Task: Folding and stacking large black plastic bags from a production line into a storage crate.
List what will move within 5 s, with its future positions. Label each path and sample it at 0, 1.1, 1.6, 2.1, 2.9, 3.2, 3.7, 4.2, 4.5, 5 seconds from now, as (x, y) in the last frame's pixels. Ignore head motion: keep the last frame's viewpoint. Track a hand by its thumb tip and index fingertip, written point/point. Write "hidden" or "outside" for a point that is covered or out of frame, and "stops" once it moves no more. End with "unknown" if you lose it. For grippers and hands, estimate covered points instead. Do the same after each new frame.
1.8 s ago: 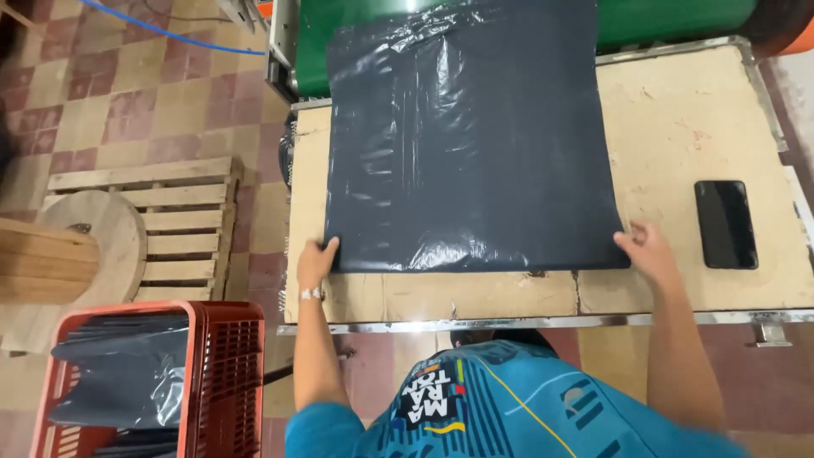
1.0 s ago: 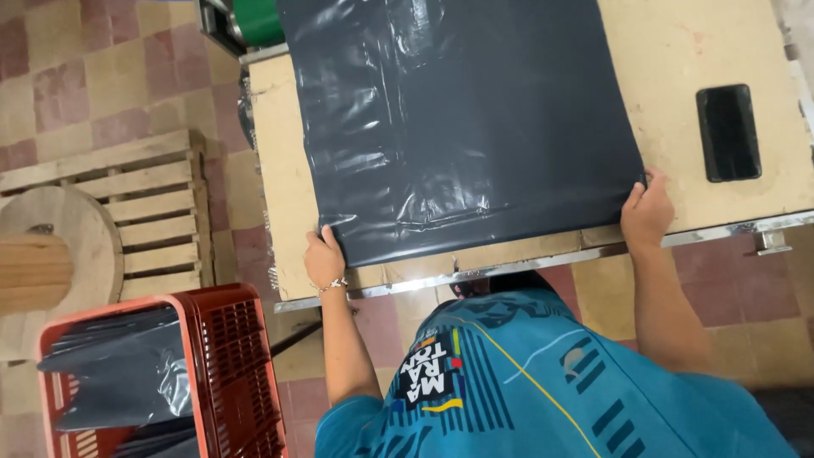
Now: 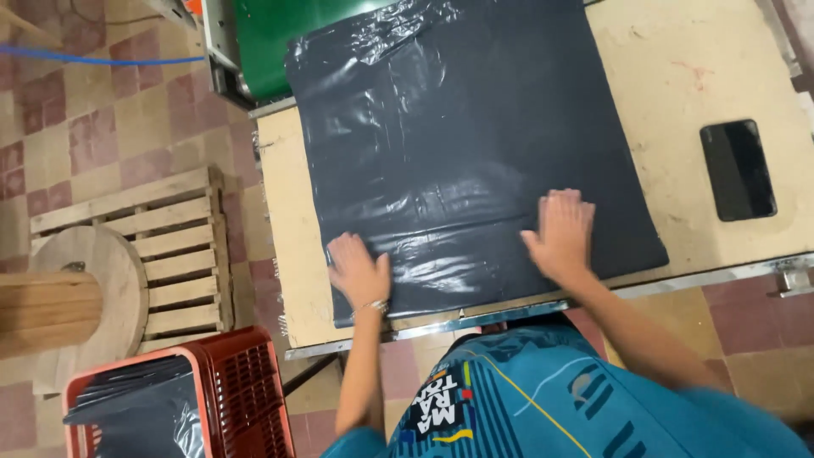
black plastic bag bundle: (468, 150) (458, 143) (458, 137) (467, 180) (467, 187) (471, 189) (473, 187) (478, 219) (480, 222) (491, 239)
left hand: (383, 252)/(353, 231) (423, 114)/(402, 88) (407, 99)/(410, 99) (322, 180)/(340, 142) (391, 127)/(373, 106) (336, 147)/(332, 129) (289, 171)/(291, 174) (354, 292)/(354, 279) (355, 293)/(359, 280) (353, 317)/(361, 308)
right hand: (527, 231)/(549, 196) (459, 103)/(456, 72) outside (589, 53)/(582, 69) (481, 122)/(477, 82) (559, 78)/(554, 54) (631, 61)/(639, 73) (613, 225)/(591, 211) (601, 223)/(589, 226) (614, 244)/(603, 247)

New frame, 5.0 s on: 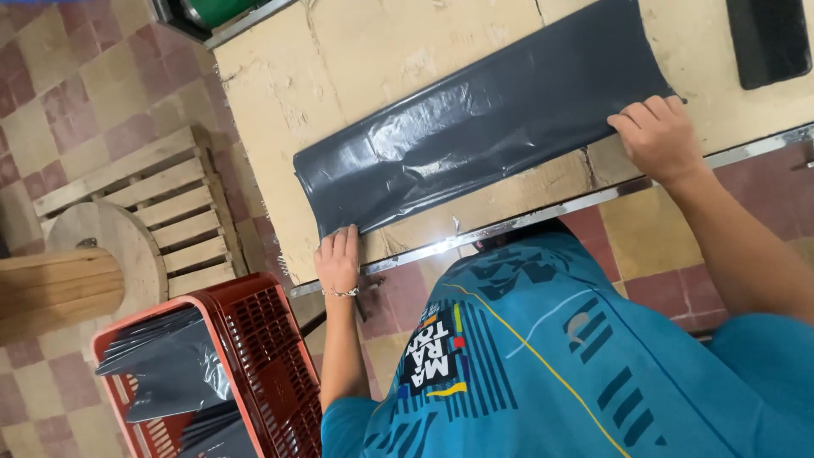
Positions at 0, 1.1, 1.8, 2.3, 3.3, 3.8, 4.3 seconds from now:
black plastic bag bundle: (483, 127) (469, 121) (464, 122) (471, 119) (554, 113) (561, 114) (555, 144)
left hand: (345, 235)/(351, 224) (393, 165)/(353, 144) (347, 161)/(306, 144) (387, 224)/(383, 218) (458, 136)/(452, 146) (494, 102)/(473, 96) (497, 191)/(482, 181)
right hand: (625, 112)/(613, 119) (509, 116)/(523, 61) (556, 52)/(577, 1) (427, 223)/(410, 188) (552, 194)/(551, 189) (603, 181)/(598, 197) (595, 110)/(593, 106)

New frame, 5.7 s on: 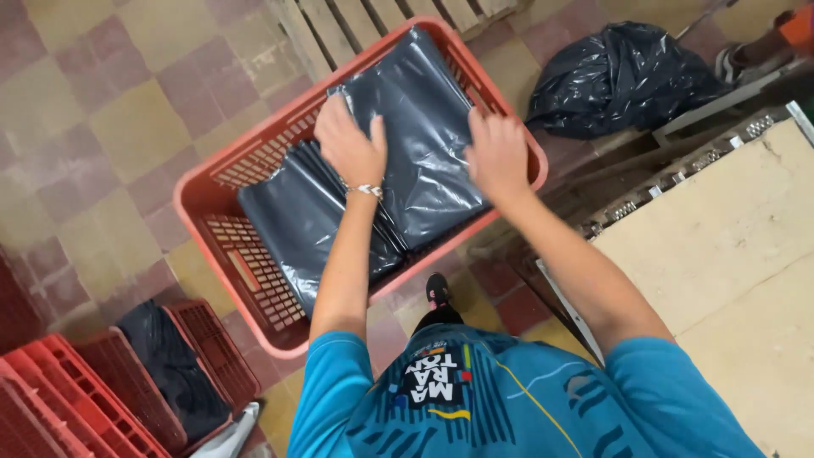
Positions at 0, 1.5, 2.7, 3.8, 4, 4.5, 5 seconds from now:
black plastic bag bundle: (413, 134) (466, 163) hidden (487, 194) stops
left hand: (383, 118)/(346, 97) (466, 124)/(447, 87) (765, 411)/(758, 404) (771, 421)/(754, 409) (793, 404)/(771, 396) outside outside
right hand: (464, 155)/(471, 112) (626, 335)/(630, 322) outside outside outside outside outside

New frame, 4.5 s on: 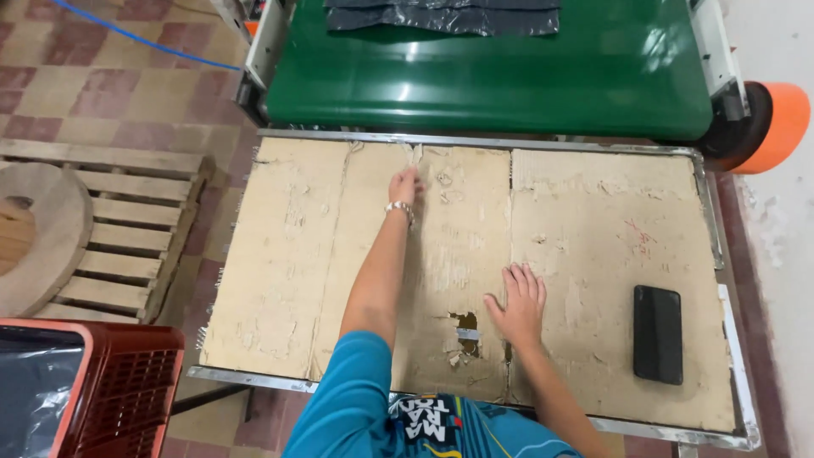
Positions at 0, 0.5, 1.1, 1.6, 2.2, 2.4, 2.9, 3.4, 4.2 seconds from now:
black plastic bag bundle: (443, 15) (435, 79) (407, 188) (409, 275) (435, 179) (433, 178) (436, 220) (435, 227) (432, 245)
left hand: (416, 170)/(415, 175) (384, 141)/(402, 142) (324, 284)/(341, 290) (195, 401)/(192, 410) (295, 245)/(268, 240) (289, 282)/(274, 289) (265, 350)/(259, 351) (270, 341)/(268, 349) (283, 367)/(271, 360)
right hand: (486, 294)/(504, 269) (489, 295)/(506, 270) (530, 270)/(576, 249) (577, 418)/(566, 397) (566, 273)/(582, 267) (557, 299)/(580, 281) (574, 356)/(592, 339) (575, 348)/(591, 327) (574, 379)/(596, 358)

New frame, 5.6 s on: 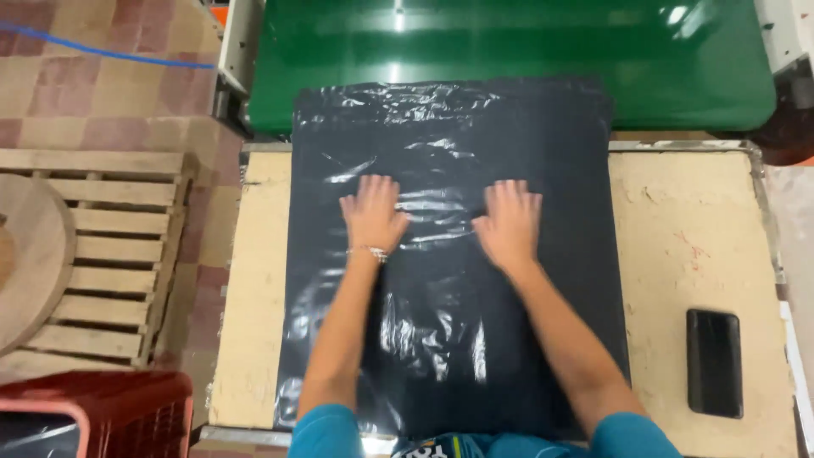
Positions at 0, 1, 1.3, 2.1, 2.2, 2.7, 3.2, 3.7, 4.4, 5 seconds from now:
black plastic bag bundle: (452, 254) (450, 242) (452, 279) (448, 301) (451, 302) (454, 301) (455, 291) (444, 333) (446, 337) (455, 328)
left hand: (408, 220)/(395, 189) (334, 147)/(387, 163) (336, 211)/(318, 213) (285, 235)/(272, 203) (298, 221)/(287, 197) (352, 220)/(341, 193) (303, 209)/(299, 206) (305, 389)/(308, 386) (424, 374)/(402, 336) (455, 317)/(439, 276)
right hand: (472, 226)/(485, 195) (592, 162)/(608, 141) (605, 206)/(585, 207) (617, 248)/(592, 240) (606, 230)/(584, 228) (555, 222)/(563, 193) (615, 200)/(620, 196) (612, 373)/(610, 389) (444, 383)/(448, 338) (437, 316)/(452, 274)

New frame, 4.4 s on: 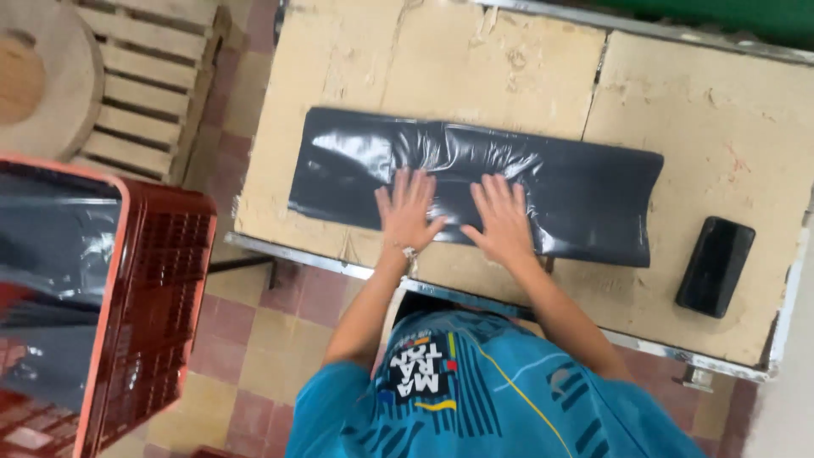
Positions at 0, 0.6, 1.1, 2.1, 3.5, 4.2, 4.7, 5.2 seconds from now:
black plastic bag bundle: (473, 184) (482, 182) (482, 179) (488, 224) (540, 221) (85, 260) outside (30, 373)
left hand: (443, 219)/(430, 178) (485, 172)/(480, 128) (365, 162)/(326, 130) (469, 193)/(460, 206) (532, 174)/(529, 160) (56, 375)/(37, 371) outside (36, 372)/outside
right hand: (462, 224)/(477, 182) (468, 166)/(494, 126) (595, 186)/(635, 160) (440, 259)/(438, 258) (564, 255)/(590, 255) (162, 226)/(154, 203) outside (26, 378)/outside

